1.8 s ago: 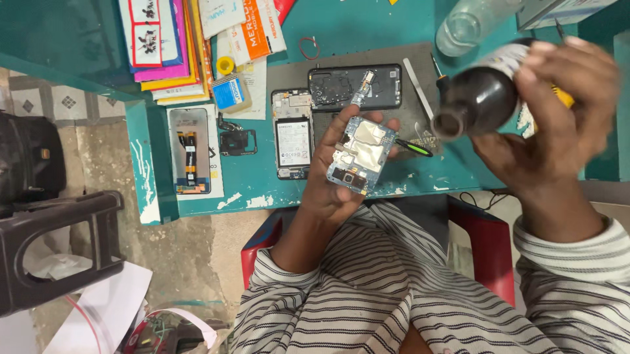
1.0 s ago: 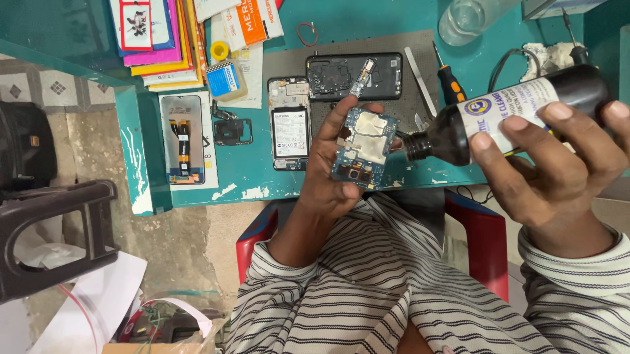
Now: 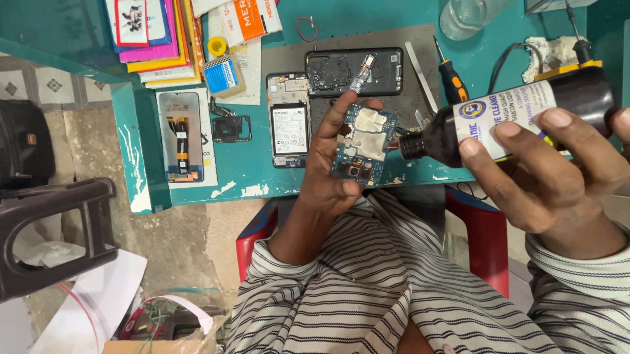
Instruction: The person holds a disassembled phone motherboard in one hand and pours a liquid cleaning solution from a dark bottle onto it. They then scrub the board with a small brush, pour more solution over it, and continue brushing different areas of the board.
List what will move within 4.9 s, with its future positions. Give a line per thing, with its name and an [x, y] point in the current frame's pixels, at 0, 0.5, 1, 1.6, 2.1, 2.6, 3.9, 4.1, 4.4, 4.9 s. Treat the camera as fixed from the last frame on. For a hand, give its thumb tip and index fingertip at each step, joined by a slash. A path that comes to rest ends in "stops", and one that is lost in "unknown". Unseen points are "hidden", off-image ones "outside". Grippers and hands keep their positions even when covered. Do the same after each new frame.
dark bottle with white label: [512, 116] [511, 115] [522, 106] [519, 107] [518, 108] [523, 105] [523, 99] [534, 95] [526, 100] [527, 98]
left hand: [357, 188]/[354, 98] [356, 188]/[355, 98] [357, 189]/[355, 101] [355, 190]/[354, 102] [357, 191]/[358, 103] [355, 193]/[357, 102] [353, 193]/[357, 103] [350, 194]/[360, 105] [353, 194]/[368, 109] [353, 194]/[367, 108]
right hand: [479, 152]/[470, 150] [482, 147]/[470, 148] [502, 127]/[479, 133] [498, 129]/[475, 134] [497, 125]/[475, 133] [498, 123]/[480, 128] [500, 128]/[486, 126] [505, 132]/[491, 128] stops

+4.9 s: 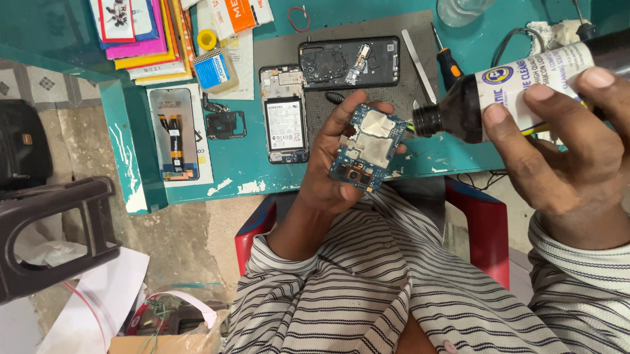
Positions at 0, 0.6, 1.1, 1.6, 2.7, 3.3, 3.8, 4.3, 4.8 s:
blue phone motherboard: [369, 148] [364, 147] [342, 153] [339, 153] [368, 155] [372, 167] [383, 176] [377, 169] [383, 165]
dark bottle with white label: [534, 87] [538, 81] hidden hidden outside stops
black and green toothbrush: [408, 126] [408, 126] [408, 126] [408, 126] [493, 100] [502, 81] [480, 89] [487, 69] [497, 77]
left hand: [351, 190]/[364, 100] [345, 189]/[358, 98] [319, 193]/[335, 108] [311, 194]/[331, 110] [339, 189]/[374, 108] [352, 213]/[378, 126] [368, 221]/[387, 132] [364, 214]/[381, 124] [372, 211]/[383, 122]
right hand: [508, 123]/[488, 119] [519, 109]/[532, 80] unknown

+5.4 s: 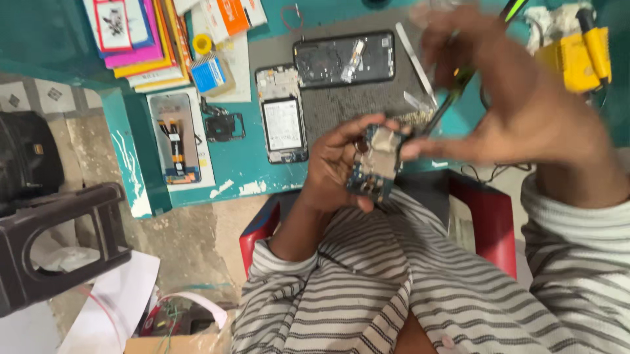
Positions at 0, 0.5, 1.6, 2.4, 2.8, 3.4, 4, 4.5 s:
black and green toothbrush: [465, 74] [456, 73] [473, 74] [519, 54] [476, 87] [497, 63] [457, 95] [482, 89]
left hand: [368, 208]/[377, 120] [360, 198]/[375, 112] [366, 208]/[378, 119] [367, 218]/[377, 126] [362, 210]/[374, 121] [353, 204]/[364, 117] [358, 204]/[370, 118] [358, 211]/[370, 121]
right hand: [412, 157]/[420, 21] [410, 161]/[419, 38] [418, 157]/[465, 24] [457, 111]/outside [412, 160]/[481, 39] [433, 128]/[535, 15] [398, 168]/[448, 61] [423, 155]/[517, 25]

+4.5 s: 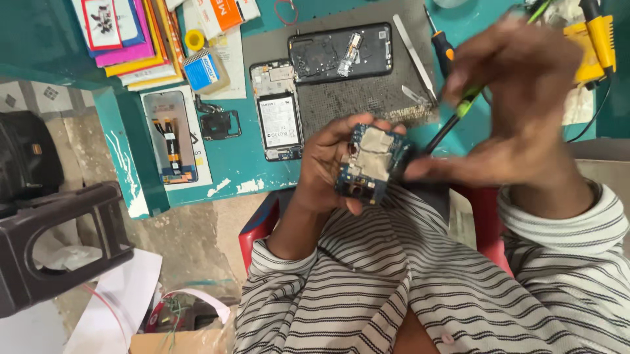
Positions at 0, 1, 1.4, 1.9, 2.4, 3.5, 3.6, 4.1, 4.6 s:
blue phone motherboard: [372, 163] [371, 156] [371, 151] [369, 152] [366, 149] [355, 170] [338, 173] [335, 165] [370, 150]
black and green toothbrush: [478, 87] [498, 85] [482, 71] [500, 61] [514, 66] [515, 98] [508, 101] [491, 108] [494, 98]
left hand: [354, 211]/[366, 119] [358, 205]/[369, 115] [362, 199]/[369, 110] [356, 200]/[366, 111] [360, 193]/[367, 109] [318, 200]/[368, 130] [296, 190]/[364, 137] [287, 168]/[369, 131] [355, 187]/[374, 108]
right hand: [420, 153]/[513, 22] [410, 139]/[515, 17] [412, 131]/[506, 29] [417, 130]/[527, 27] [417, 124]/[507, 42] [443, 119]/[570, 39] [443, 131]/[563, 56] [432, 139]/[526, 64] [416, 130]/[505, 59]

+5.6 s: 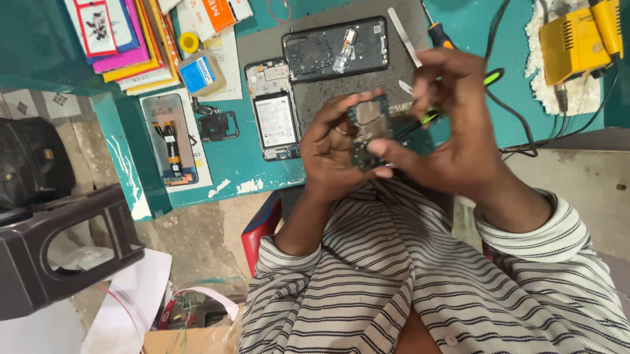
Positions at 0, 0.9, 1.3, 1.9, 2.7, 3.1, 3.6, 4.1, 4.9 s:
blue phone motherboard: [372, 133] [375, 141] [379, 141] [379, 142] [370, 122] [349, 123] [360, 138] [352, 114] [364, 117]
black and green toothbrush: [434, 114] [453, 87] [454, 76] [475, 65] [440, 105] [446, 97] [471, 57] [450, 95] [410, 133]
left hand: [387, 175]/[356, 103] [384, 183]/[365, 103] [381, 185]/[368, 105] [380, 186]/[367, 100] [382, 155]/[354, 86] [359, 168]/[329, 84] [349, 183]/[352, 99] [343, 150]/[348, 76] [359, 159]/[362, 71]
right hand: [381, 148]/[429, 62] [379, 131]/[450, 40] [387, 108]/[466, 26] [403, 95]/[492, 19] [375, 151]/[419, 53] [386, 136]/[448, 43] [400, 110]/[492, 28] [383, 149]/[407, 97] [388, 126]/[386, 126]

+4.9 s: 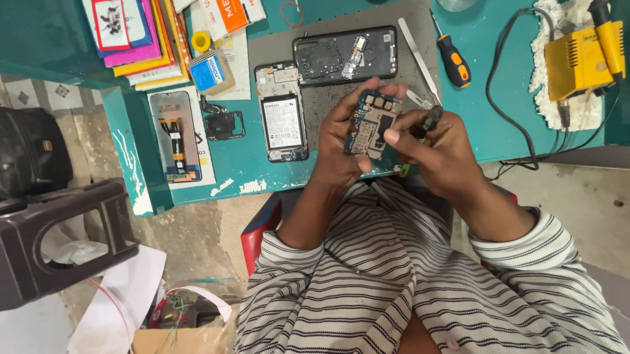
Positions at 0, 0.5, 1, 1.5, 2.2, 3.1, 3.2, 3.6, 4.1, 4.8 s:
blue phone motherboard: [373, 125] [367, 132] [363, 134] [375, 139] [367, 135] [355, 136] [356, 136] [355, 136] [359, 139] [361, 147]
black and green toothbrush: [417, 143] [444, 140] [440, 124] [430, 132] [443, 134] [419, 159] [425, 134] [433, 149] [443, 153] [451, 144]
left hand: [367, 165]/[373, 80] [351, 180]/[370, 96] [354, 185]/[363, 101] [370, 190]/[373, 100] [364, 188]/[368, 94] [334, 181]/[357, 98] [334, 180]/[359, 101] [343, 184]/[355, 101] [348, 181]/[360, 104] [346, 197]/[362, 111]
right hand: [396, 135]/[394, 135] [404, 142]/[421, 128] [396, 133]/[412, 135] [385, 135]/[404, 129] [390, 142]/[411, 138] [377, 162]/[394, 158] [384, 141]/[402, 140] [382, 157]/[403, 153] [389, 164]/[410, 157] [393, 156]/[416, 153]

